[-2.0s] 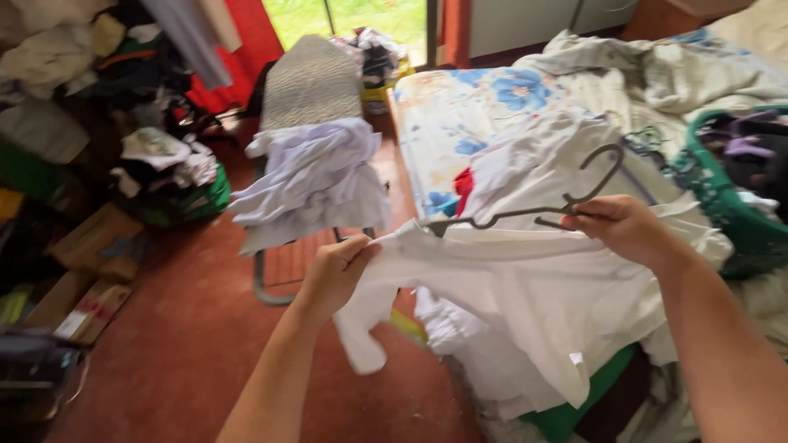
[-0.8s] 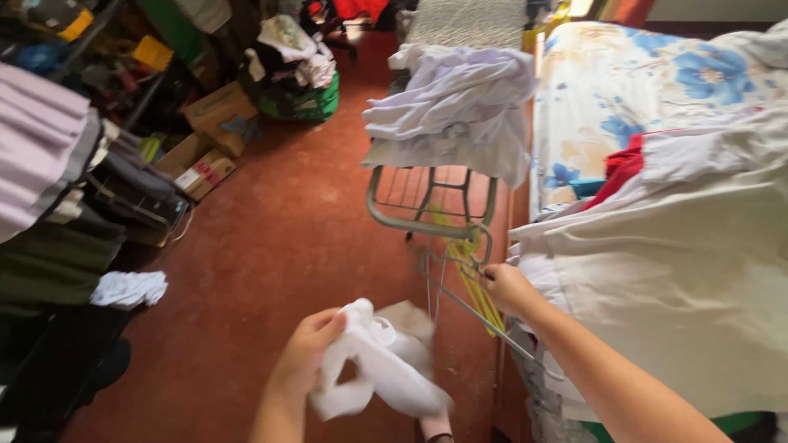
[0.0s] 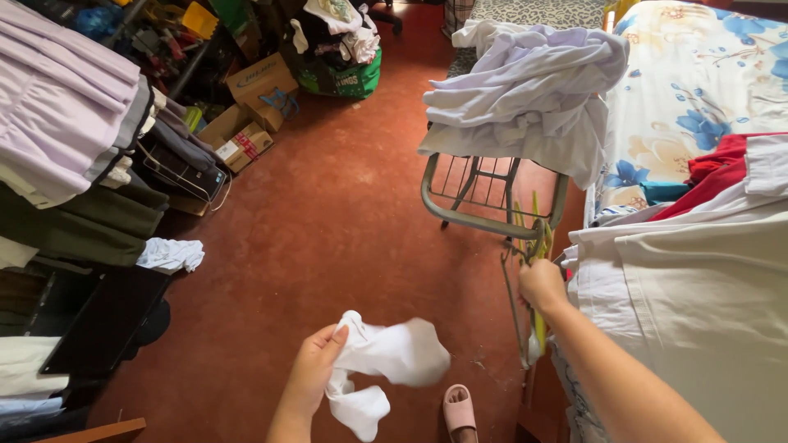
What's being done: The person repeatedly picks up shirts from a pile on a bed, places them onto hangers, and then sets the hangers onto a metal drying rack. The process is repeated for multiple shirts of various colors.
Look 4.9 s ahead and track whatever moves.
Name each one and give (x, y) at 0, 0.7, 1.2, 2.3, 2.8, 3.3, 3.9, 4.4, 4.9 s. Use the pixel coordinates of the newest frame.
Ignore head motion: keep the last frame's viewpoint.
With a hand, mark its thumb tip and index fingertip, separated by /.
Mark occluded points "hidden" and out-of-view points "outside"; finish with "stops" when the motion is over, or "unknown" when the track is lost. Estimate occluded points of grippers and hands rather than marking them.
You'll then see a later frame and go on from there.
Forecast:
small white shirt: (376, 367) (395, 359) (399, 358) (483, 325) (570, 285) (606, 202) outside (542, 59) (521, 55)
dark gray plastic hanger: (523, 289) (529, 279) (505, 294) (512, 248) (512, 248) (512, 248) (512, 248) hidden hidden
left hand: (347, 327)/(358, 344) (384, 327)/(373, 352) (382, 326)/(374, 351) (525, 299)/(523, 314) (563, 329)/(515, 260) (602, 214)/(583, 167) (547, 11)/outside (547, 78)/(530, 47) (631, 119)/(644, 92)
right hand: (528, 270)/(521, 289) (536, 265)/(533, 273) (509, 266)/(505, 284) (505, 337)/(497, 308) (655, 249)/(637, 230) (688, 233)/(673, 197) (631, 176)/(621, 166) (617, 225)/(609, 219) (670, 231)/(662, 223)

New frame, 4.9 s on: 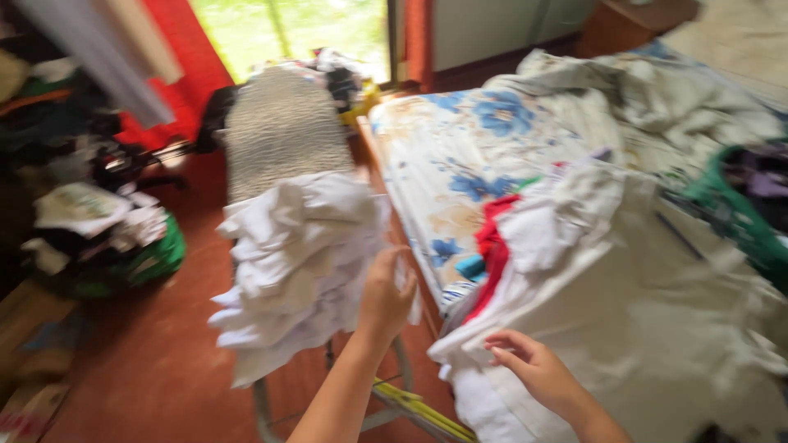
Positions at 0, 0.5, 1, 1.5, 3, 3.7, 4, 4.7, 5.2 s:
cream V-neck shirt: (628, 320) (628, 320) (628, 320) (639, 325) (674, 358) (622, 356) (636, 352) (612, 356) (612, 356)
purple plastic hanger: (680, 231) (680, 231) (680, 231) (684, 231) outside outside outside outside (402, 428)
left hand: (410, 275)/(405, 249) (659, 305)/(666, 300) (695, 230)/(695, 216) (661, 211)/(653, 213) (679, 306)/(660, 306) (632, 325)/(625, 318) (645, 331)/(636, 287) (483, 436)/(488, 428) outside/(369, 431)
right hand: (496, 352)/(487, 341) (720, 400)/(700, 390) outside outside/(776, 416) outside outside outside (576, 440)/outside outside

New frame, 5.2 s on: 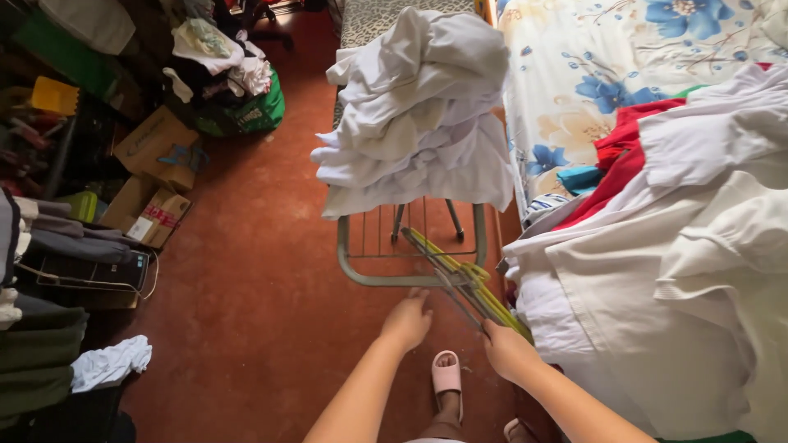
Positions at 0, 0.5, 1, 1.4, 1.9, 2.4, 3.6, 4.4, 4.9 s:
purple plastic hanger: (458, 293) (479, 300) (486, 283) (491, 294) hidden hidden hidden hidden hidden
white scoop-neck top: outside outside outside outside outside outside (779, 273) (686, 252) (689, 240)
black plastic hanger: outside outside outside outside outside outside outside outside (576, 348)
left hand: (429, 311)/(425, 289) (483, 321)/(472, 278) (496, 309)/(460, 281) (587, 336)/(587, 327) outside outside outside/(757, 187) (717, 308)/(717, 301) (509, 356)/(516, 357)
right hand: (482, 333)/(489, 343) (512, 350)/(508, 331) (641, 351)/(628, 340) outside/(779, 321) outside outside outside outside (577, 332)/(587, 354)

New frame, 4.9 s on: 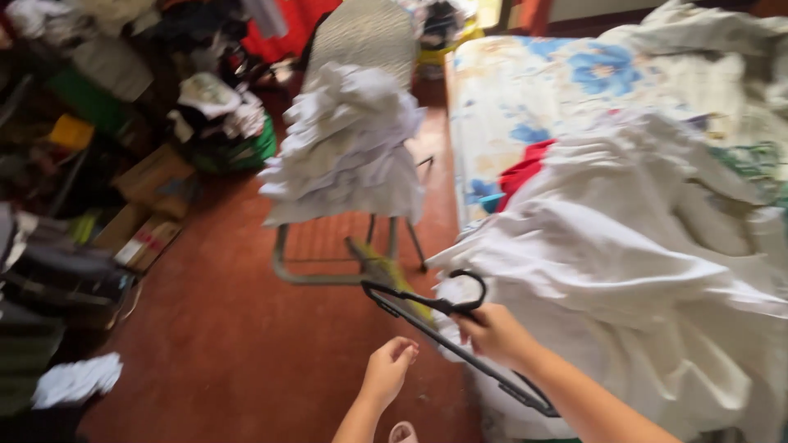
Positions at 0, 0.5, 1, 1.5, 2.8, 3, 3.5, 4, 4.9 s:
black plastic hanger: (456, 335) (397, 323) (381, 299) (381, 299) hidden hidden hidden hidden hidden
white top with black label: (677, 203) (677, 203) (677, 203) (677, 203) (679, 239) (676, 245) (644, 256) (655, 243) (587, 280)
beige plastic hanger: (717, 212) (717, 212) (717, 212) (717, 212) (734, 230) (736, 230) outside outside (564, 293)
left hand: (410, 349)/(417, 351) (293, 439)/(300, 436) (341, 390)/(347, 391) (601, 307)/(600, 309) (655, 159)/(651, 164) (641, 157)/(635, 164) (588, 171)/(580, 177) (620, 248)/(616, 255) (515, 312)/(502, 289)
right hand: (455, 319)/(462, 338) (376, 291)/(386, 308) (413, 315)/(416, 308) (731, 272)/(723, 264) (784, 242)/(766, 233) outside/(773, 241) outside outside (590, 280)/(581, 288)

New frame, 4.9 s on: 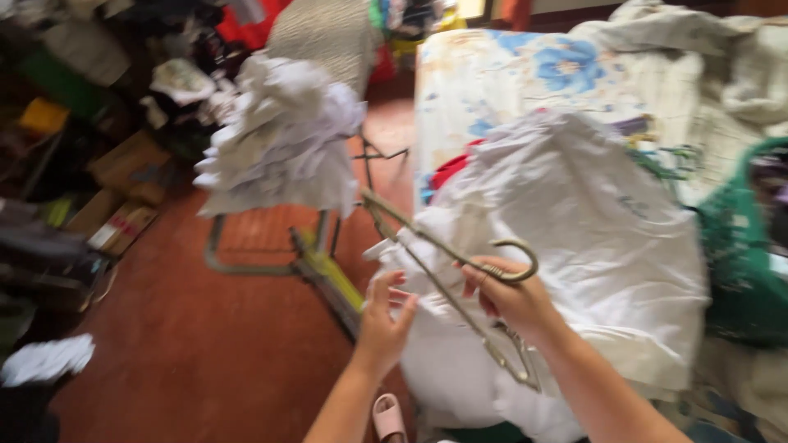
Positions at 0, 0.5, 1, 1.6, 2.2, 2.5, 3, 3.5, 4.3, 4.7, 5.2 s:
cream V-neck shirt: hidden hidden hidden hidden (457, 322) (477, 332) (460, 323) (363, 214) (282, 120) (293, 127) (278, 132)
white scoop-neck top: (449, 320) (449, 320) (449, 320) (449, 320) (512, 365) (525, 379) (485, 364) (385, 270) (319, 173) (322, 182) (324, 169)
white top with black label: (492, 265) (492, 265) (492, 265) (492, 265) (501, 276) (527, 285) (473, 281) (367, 174) (302, 85) (311, 95) (306, 95)
beige plastic hanger: (462, 283) (334, 351) (331, 317) (318, 305) (318, 305) (318, 305) hidden hidden hidden hidden hidden
left hand: (412, 299)/(403, 277) (323, 328)/(319, 324) (308, 280)/(302, 294) (370, 291)/(369, 279) (527, 336)/(522, 309) (533, 334)/(529, 315) (449, 233)/(426, 188) (324, 132)/(306, 95) (286, 132)/(270, 95) (290, 132)/(271, 98) (290, 144)/(267, 116)
right hand: (466, 270)/(461, 277) (310, 338)/(314, 313) (365, 366)/(361, 361) (508, 334)/(522, 305) (539, 338)/(564, 296) (605, 331)/(598, 297) (558, 259)/(553, 225) (388, 215)/(395, 197) (282, 122)/(310, 81) (305, 153)/(319, 113) (348, 189)/(365, 162)

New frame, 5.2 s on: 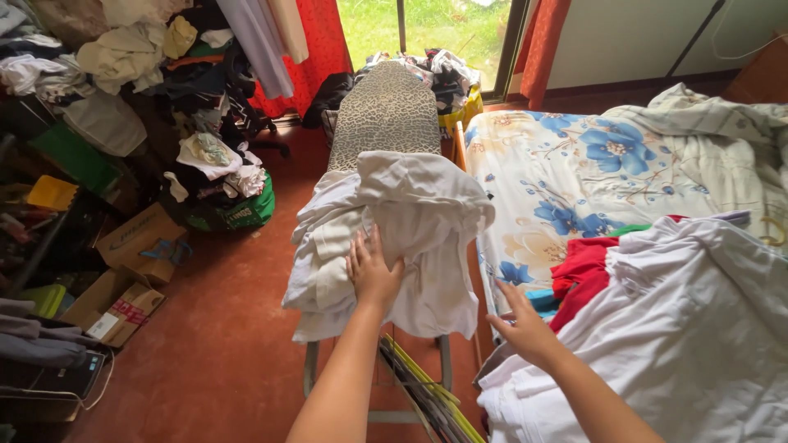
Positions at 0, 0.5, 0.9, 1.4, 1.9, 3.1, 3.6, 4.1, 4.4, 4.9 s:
white printed T-shirt: (677, 332) (677, 332) (677, 332) (677, 332) (652, 372) (658, 380) (683, 393) (672, 423) (662, 423) (654, 418)
left hand: (403, 258)/(375, 226) (571, 327)/(574, 314) (746, 428)/(749, 418) (752, 347)/(752, 331) (762, 336)/(766, 321) outside/(745, 430) (735, 409)/(744, 385) (654, 365)/(652, 359) (633, 347)/(629, 345) (617, 340)/(610, 350)
right hand: (489, 316)/(496, 279) (650, 396)/(647, 352) outside outside outside outside outside outside outside outside

